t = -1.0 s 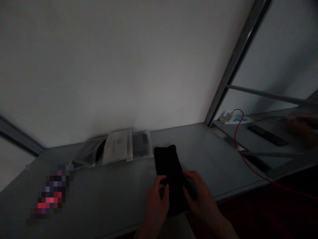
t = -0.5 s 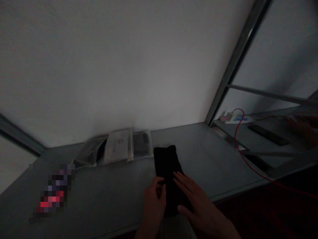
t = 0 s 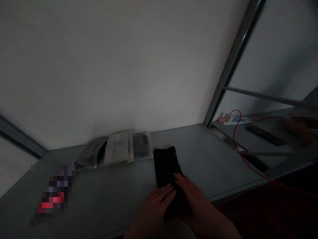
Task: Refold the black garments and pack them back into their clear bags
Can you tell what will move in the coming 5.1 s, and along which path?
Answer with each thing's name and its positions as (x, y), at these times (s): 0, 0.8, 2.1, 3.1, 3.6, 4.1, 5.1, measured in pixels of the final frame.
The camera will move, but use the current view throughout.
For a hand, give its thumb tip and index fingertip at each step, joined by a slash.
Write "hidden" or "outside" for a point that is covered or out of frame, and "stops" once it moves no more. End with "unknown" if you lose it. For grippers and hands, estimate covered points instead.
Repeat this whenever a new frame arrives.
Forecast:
black folded garment: (169, 181) (170, 192) (171, 188) (173, 184) (167, 145) (170, 148) (174, 152)
frosted plastic bag with logo: (119, 147) (119, 147) (119, 147) (119, 147) (117, 147) (136, 147) (145, 155)
left hand: (163, 205)/(178, 193) (168, 220)/(178, 204) (159, 182)/(156, 172) (164, 168)/(159, 168) (134, 143)/(127, 141) (145, 148)/(145, 151) (157, 159)/(159, 157)
right hand: (183, 213)/(173, 181) (203, 227)/(176, 197) (182, 180)/(183, 179) (168, 180)/(165, 170) (167, 143)/(168, 141) (168, 143)/(166, 142) (169, 146)/(170, 145)

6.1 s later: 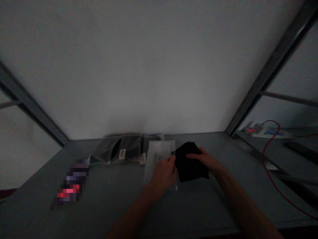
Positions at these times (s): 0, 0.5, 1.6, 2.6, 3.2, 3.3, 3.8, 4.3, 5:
black folded garment: (191, 162) (189, 156) (182, 161) hidden (179, 163) (179, 163) (180, 168) (175, 160) (187, 156)
frosted plastic bag with logo: (160, 163) (164, 161) (168, 164) (173, 168) (179, 161) (180, 161) (182, 166) (176, 159) (188, 155)
left hand: (173, 167)/(176, 164) (177, 164)/(179, 163) (180, 164)/(183, 163) (190, 175)/(195, 175) (166, 149)/(162, 148) (169, 150)/(168, 150) (178, 157)/(174, 152) (172, 152)/(169, 149) (166, 154)/(166, 150)
right hand: (186, 155)/(186, 153) (187, 151)/(186, 148) (179, 151)/(178, 152) unknown

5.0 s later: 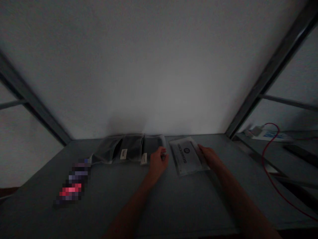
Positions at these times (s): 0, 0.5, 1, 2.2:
black folded garment: (188, 157) (187, 158) (193, 151) (192, 151)
frosted plastic bag with logo: (188, 156) (189, 158) (195, 152) (193, 151)
left hand: (167, 154)/(168, 151) (161, 153)/(162, 149) (161, 153)/(159, 148) (162, 154)/(159, 147)
right hand: (197, 145)/(195, 150) (191, 151)/(194, 154) (202, 147)/(203, 147) (185, 153)/(188, 142)

